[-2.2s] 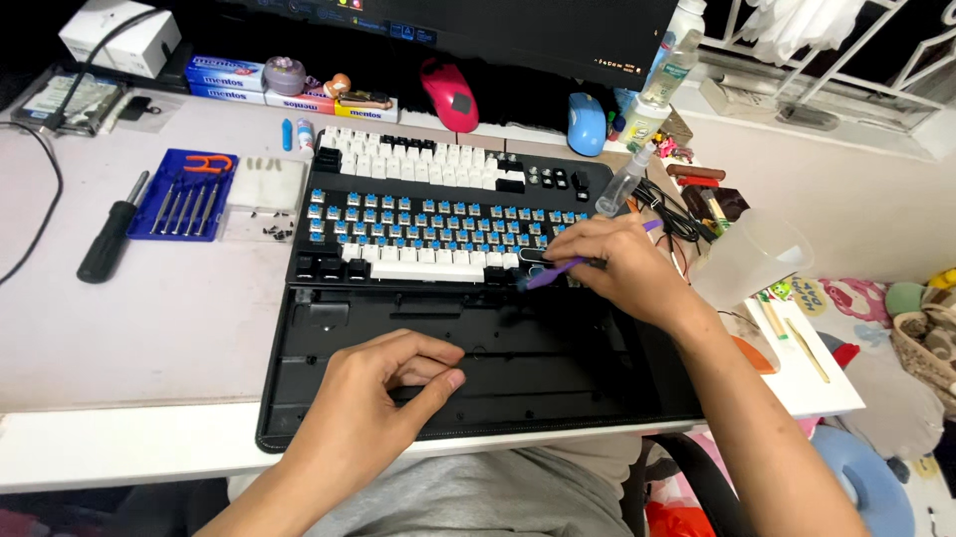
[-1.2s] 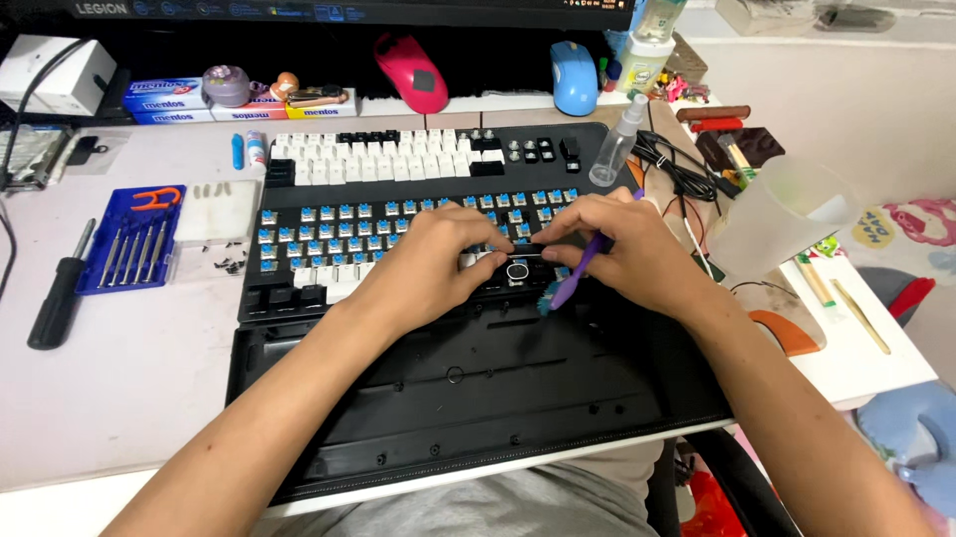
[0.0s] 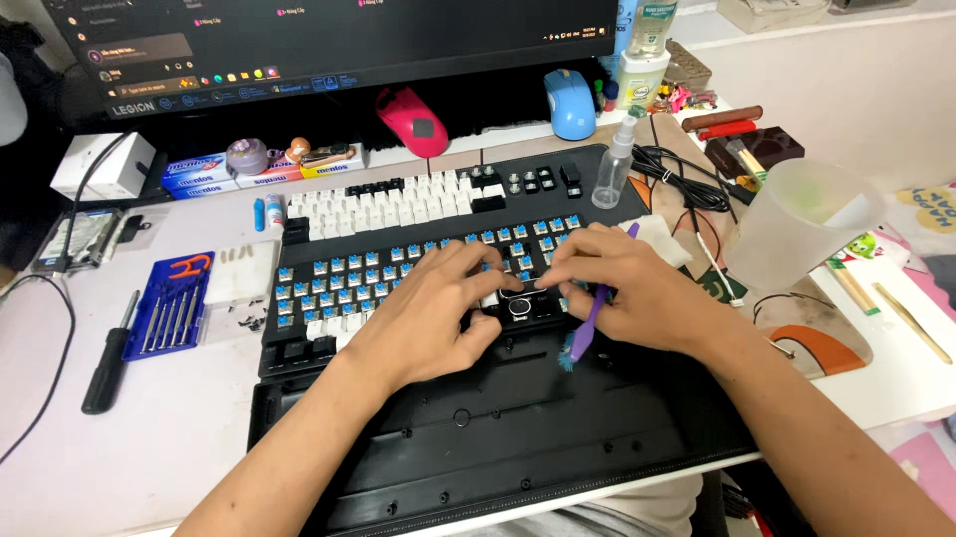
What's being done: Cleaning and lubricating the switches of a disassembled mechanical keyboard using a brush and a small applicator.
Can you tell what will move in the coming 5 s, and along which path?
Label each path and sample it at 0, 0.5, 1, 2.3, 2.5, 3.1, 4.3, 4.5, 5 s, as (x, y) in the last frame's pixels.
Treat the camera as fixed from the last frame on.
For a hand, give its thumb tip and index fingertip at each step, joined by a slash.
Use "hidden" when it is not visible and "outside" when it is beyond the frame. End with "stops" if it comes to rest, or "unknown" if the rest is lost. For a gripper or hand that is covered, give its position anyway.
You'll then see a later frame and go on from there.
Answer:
purple toothbrush: (600, 295) (603, 296) (605, 297) (590, 313) (594, 310) (586, 312) (578, 305) (582, 320) (586, 359)
left hand: (483, 316)/(512, 295) (501, 341)/(513, 289) (496, 340)/(512, 280) (502, 372)/(528, 296) (503, 373)/(527, 290) (473, 372)/(465, 299) (276, 250)/(278, 222) (292, 242)/(292, 216) (294, 240)/(280, 229)
right hand: (560, 287)/(545, 292) (574, 286)/(549, 290) (576, 287)/(547, 281) (554, 297)/(561, 315) (556, 291)/(554, 308) (549, 310)/(527, 302) (533, 292)/(519, 269) (532, 305)/(520, 282) (541, 345)/(521, 316)

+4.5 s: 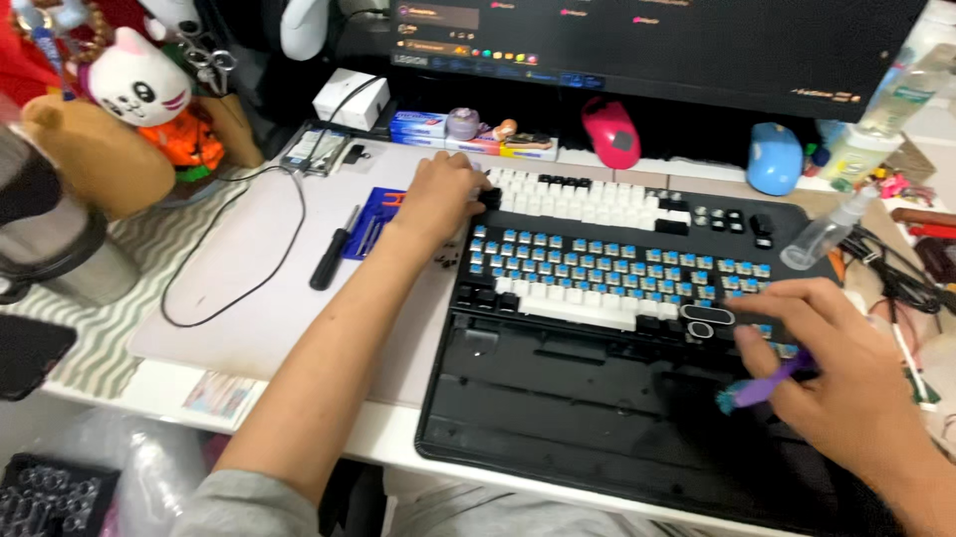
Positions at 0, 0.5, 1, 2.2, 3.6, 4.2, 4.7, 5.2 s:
purple toothbrush: (798, 364) (794, 401) (731, 427) (665, 379) (619, 384) (642, 379) (705, 365) (635, 408)
black Caps Lock keycap: (488, 203) (492, 204) (540, 404) (547, 415) (500, 419) (539, 407) (541, 399) (560, 403)
left hand: (479, 207)/(487, 185) (487, 206)/(479, 193) (526, 421)/(543, 365) (528, 425)/(537, 355) (536, 424)/(555, 361) (545, 441)/(553, 383) (542, 433)/(547, 383) (554, 438)/(574, 388)
right hand: (742, 334)/(734, 308) (741, 373)/(726, 340) (705, 433)/(685, 404) (586, 418)/(615, 410) (548, 391)/(580, 388) (585, 369)/(609, 385) (640, 327)/(664, 358) (576, 399)/(600, 411)

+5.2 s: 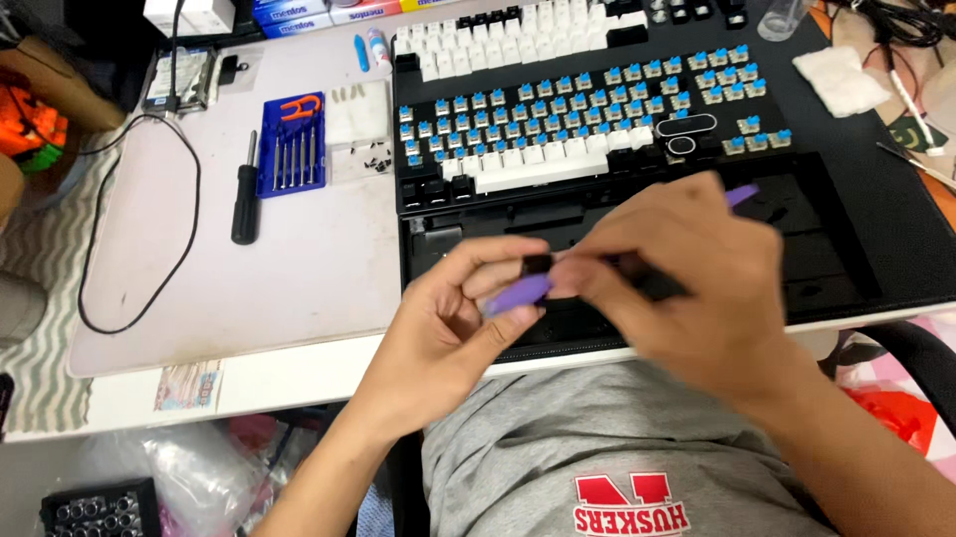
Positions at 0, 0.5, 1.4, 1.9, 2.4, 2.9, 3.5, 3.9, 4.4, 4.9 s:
purple toothbrush: (615, 251) (627, 223) (676, 224) (625, 271) (657, 257) (676, 265) (678, 270) (682, 267) (680, 266) (696, 247)
black Caps Lock keycap: (536, 273) (511, 260) (539, 283) (540, 276) (412, 150) (415, 152) (413, 159) stops
black Tab keycap: (405, 63) (405, 63) (405, 63) (405, 63) (405, 63) (405, 63) (405, 63) (405, 63) (404, 67) (394, 121)
left hand: (535, 313)/(544, 252) (490, 272)/(537, 254) (538, 324)/(551, 264) (525, 301)/(541, 255) (407, 171)/(413, 132) (399, 173)/(415, 153) (389, 193)/(406, 159) (380, 69)/(378, 54) (408, 70)/(391, 58) (406, 141)/(399, 109)
right hand: (546, 263)/(577, 267) (579, 208)/(599, 227) (598, 250)/(624, 247) (583, 299)/(551, 277) (611, 291)/(579, 252) (632, 301)/(604, 261) (631, 301)/(604, 269) (634, 301)/(608, 265) (633, 304)/(613, 267) (648, 261)/(640, 243)

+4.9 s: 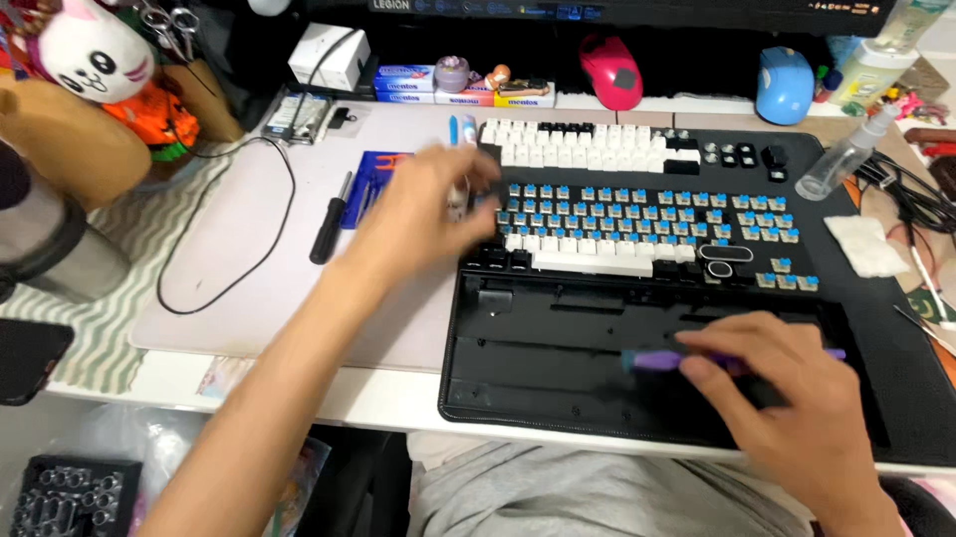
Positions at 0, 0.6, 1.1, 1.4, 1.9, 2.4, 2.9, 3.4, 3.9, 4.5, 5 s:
purple toothbrush: (732, 359) (697, 366) (678, 357) (694, 349) (700, 354) (715, 344) (699, 349) (720, 346) (729, 336) (759, 334) (796, 331)
black Tab keycap: (487, 194) (566, 366) (572, 363) (573, 356) (601, 358) (602, 343) (589, 349) (593, 345) (595, 352) (485, 203) (489, 210)
left hand: (493, 212)/(494, 186) (574, 383)/(547, 349) (586, 380)/(547, 347) (575, 376)/(548, 318) (608, 380)/(617, 329) (586, 356)/(605, 327) (578, 350)/(600, 338) (578, 351)/(571, 362) (570, 359)/(566, 359) (477, 213)/(482, 196) (481, 216)/(489, 210)
right hand: (686, 362)/(681, 344) (646, 366)/(664, 366) (616, 354)/(635, 357) (634, 343)/(656, 349) (659, 346)/(674, 349) (673, 332)/(689, 338) (652, 339)/(667, 346) (659, 334)/(678, 340) (636, 342)/(665, 340) (681, 341)/(704, 339) (716, 329)/(742, 327)

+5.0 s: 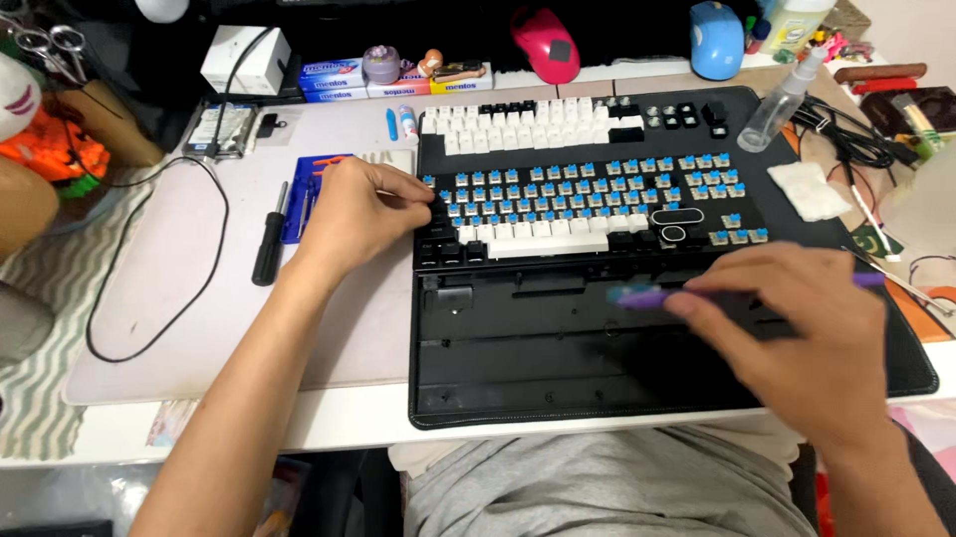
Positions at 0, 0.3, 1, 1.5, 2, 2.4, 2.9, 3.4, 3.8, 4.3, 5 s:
purple toothbrush: (747, 289) (831, 266) (744, 229) (736, 237) (741, 240) (732, 242) (742, 237) (487, 261) (452, 262) (508, 252) (679, 408)
small black keycap: (427, 255) (427, 255) (427, 255) (427, 255) (431, 254) (430, 254) (427, 253) (363, 255) (353, 252) (367, 254) (575, 388)
small black keycap: (698, 233) (698, 233) (698, 233) (698, 233) (693, 235) (686, 240) (694, 239) (442, 255) (422, 257) stops
left hand: (426, 212)/(433, 204) (434, 217)/(440, 216) (432, 261)/(440, 242) (428, 270)/(434, 228) (425, 267)/(447, 244) (425, 263)/(445, 236) (409, 253)/(440, 236) (369, 269)/(367, 248) (355, 259)/(358, 243) (361, 273)/(348, 219) (571, 415)/(542, 362)
right hand: (671, 297)/(695, 292) (745, 248)/(755, 230) (712, 255)/(708, 229) (706, 255)/(698, 221) (693, 250)/(702, 230) (686, 246)/(697, 232) (698, 241)/(699, 225) (434, 258)/(436, 249) (411, 255)/(415, 259) (462, 235)/(446, 227) (604, 406)/(590, 387)

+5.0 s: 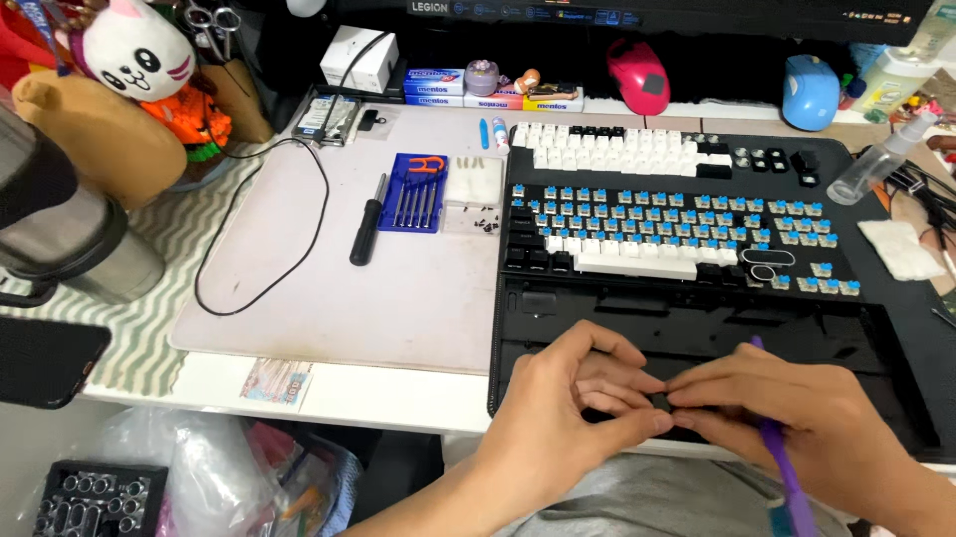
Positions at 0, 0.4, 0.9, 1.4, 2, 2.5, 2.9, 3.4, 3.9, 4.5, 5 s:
purple toothbrush: (774, 437) (897, 305) (853, 308) (860, 320) (893, 332) (927, 339) (919, 403) (911, 395) (832, 357) (868, 363) (864, 371)
small black keycap: (662, 403) (818, 274) (789, 277) stops
left hand: (671, 426)/(638, 371) (608, 361)/(609, 351) (553, 310)/(557, 313) (568, 326)/(568, 317) (592, 355)/(596, 336) (592, 352)/(595, 341) (611, 349)/(601, 343) (608, 354)/(605, 340) (581, 363)/(585, 340) (541, 270)/(548, 241) (525, 219)/(536, 210)
right hand: (689, 425)/(676, 405) (820, 285)/(821, 270) (798, 290)/(787, 282) (816, 301)/(787, 286) (811, 310)/(810, 288) (842, 321)/(869, 319) (843, 376)/(850, 377) (826, 391)/(830, 373) (818, 364)/(795, 347) (792, 369)/(780, 348) (807, 381)/(793, 351)

